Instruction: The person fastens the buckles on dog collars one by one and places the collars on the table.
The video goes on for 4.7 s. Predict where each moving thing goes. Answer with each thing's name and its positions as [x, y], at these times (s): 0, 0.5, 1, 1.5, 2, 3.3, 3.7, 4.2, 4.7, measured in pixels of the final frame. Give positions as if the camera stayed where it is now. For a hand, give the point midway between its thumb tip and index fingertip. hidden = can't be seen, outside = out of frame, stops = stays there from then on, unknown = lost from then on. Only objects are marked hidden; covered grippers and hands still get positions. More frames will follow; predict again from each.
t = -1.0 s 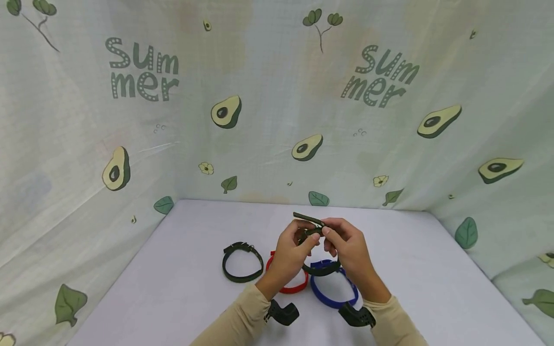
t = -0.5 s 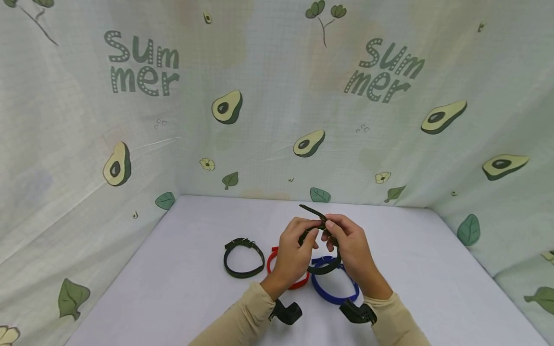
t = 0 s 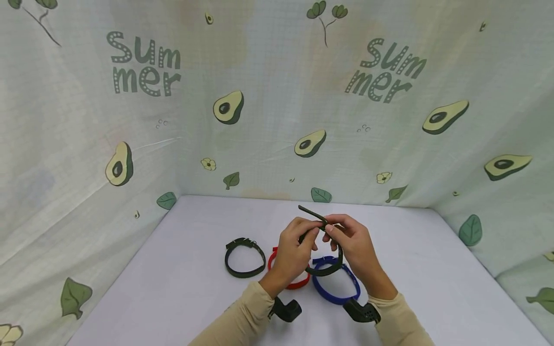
left hand: [325, 230] [325, 231] [318, 221] [322, 232] stops
right hand: [327, 226] [329, 230] [330, 234] [332, 232] [331, 229] [337, 230] [337, 232] [336, 233] [332, 232]

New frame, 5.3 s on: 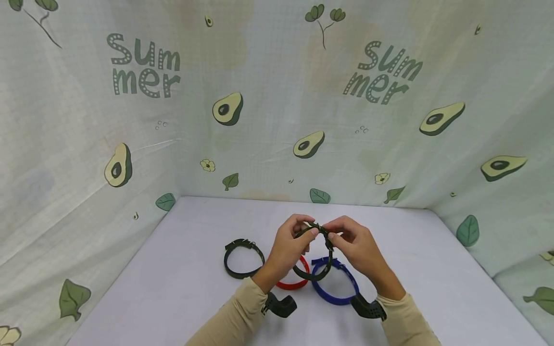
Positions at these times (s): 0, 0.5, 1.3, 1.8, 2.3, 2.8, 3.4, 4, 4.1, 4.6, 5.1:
dark green dog collar: [313, 253] [312, 252] [322, 261] [341, 265] [359, 271] [375, 274] [386, 279] stops
left hand: [319, 229] [313, 225] [311, 236] [328, 251] [343, 268] [362, 273] [375, 282] [373, 280] [373, 280] [374, 281] [377, 285]
right hand: [328, 234] [322, 235] [342, 261] [361, 256] [373, 257] [389, 263] [400, 265] stops

